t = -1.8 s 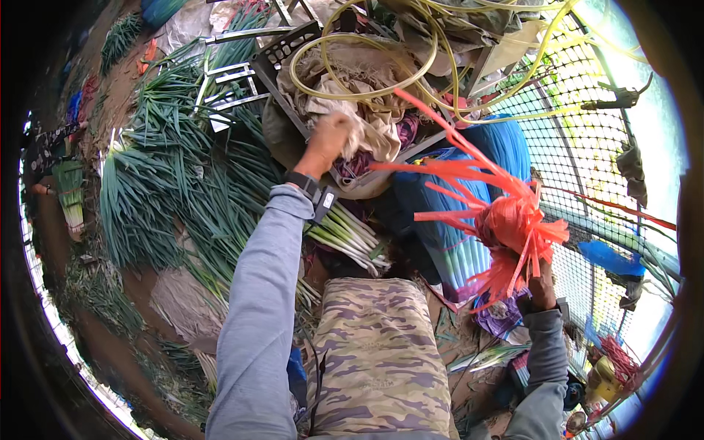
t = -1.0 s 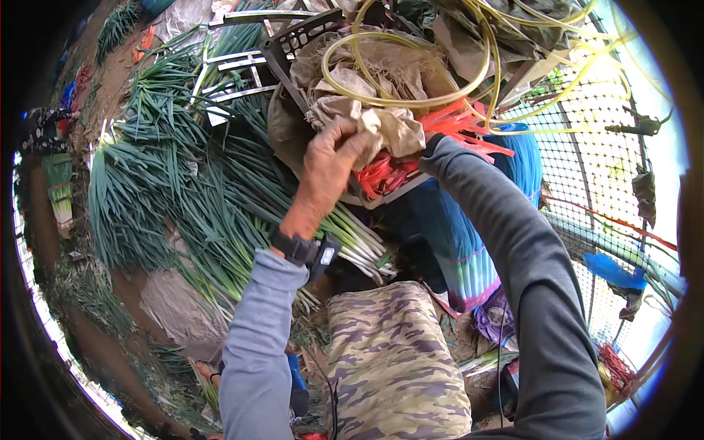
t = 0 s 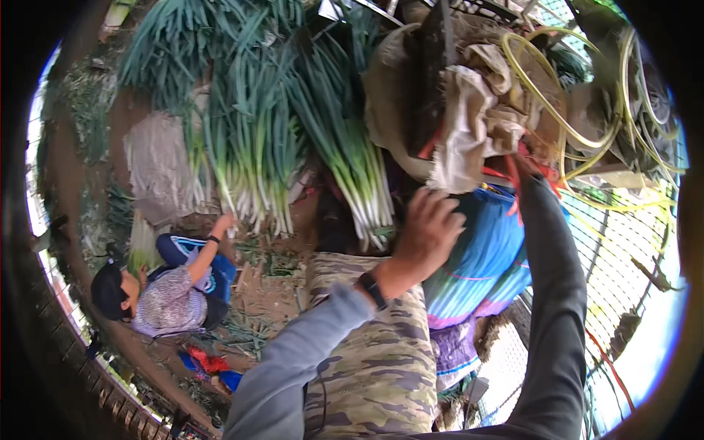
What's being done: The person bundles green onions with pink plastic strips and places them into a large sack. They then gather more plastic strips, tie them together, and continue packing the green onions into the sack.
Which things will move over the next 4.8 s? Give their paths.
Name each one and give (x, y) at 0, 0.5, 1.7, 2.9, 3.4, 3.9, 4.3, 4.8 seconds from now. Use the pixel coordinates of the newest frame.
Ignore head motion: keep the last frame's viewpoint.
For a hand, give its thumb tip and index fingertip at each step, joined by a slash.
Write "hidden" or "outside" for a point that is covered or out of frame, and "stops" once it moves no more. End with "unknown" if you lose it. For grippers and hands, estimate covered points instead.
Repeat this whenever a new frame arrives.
bundle of pink-red plastic strips: (508, 167) (486, 161) hidden hidden hidden hidden hidden hidden
left hand: (454, 231)/(456, 219) (402, 309)/(399, 298) (350, 413)/(349, 409) (376, 439)/(376, 434) (387, 438)/(385, 434) outside outside outside
right hand: (477, 144)/(477, 132) (452, 148)/(454, 138) (273, 323)/(268, 311) (332, 437)/(331, 433) outside (322, 435)/(318, 431) outside/(317, 437) outside

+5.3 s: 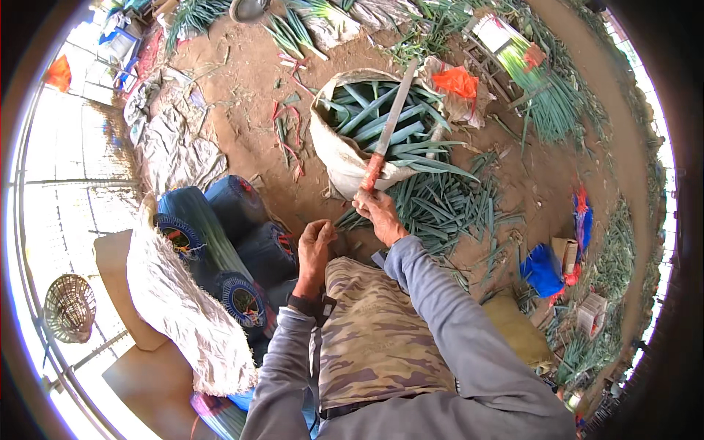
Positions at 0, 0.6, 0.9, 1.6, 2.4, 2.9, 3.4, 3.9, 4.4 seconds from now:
long knife with red handle: (388, 129) (461, 100) (504, 122) (478, 101) (431, 86) stops
large white sack of onion leaves: (368, 132) (368, 132) (368, 132) (348, 146) (343, 154) (358, 144) (365, 154) (362, 145) (366, 143)
left hand: (325, 225)/(328, 224) (329, 193)/(332, 193) (321, 168)/(314, 163) (321, 144)/(304, 141) (317, 142)/(307, 147) (317, 109)/(309, 96) (320, 91)/(323, 84) (325, 71)/(327, 74) (299, 79)/(310, 69)
right hand: (360, 193)/(356, 196) (438, 188)/(427, 187) (488, 164)/(475, 169) (467, 130)/(458, 136) (446, 127)/(438, 130) (436, 127)/(442, 111) (353, 89)/(356, 86) (400, 63)/(401, 51) (339, 142)/(350, 131)

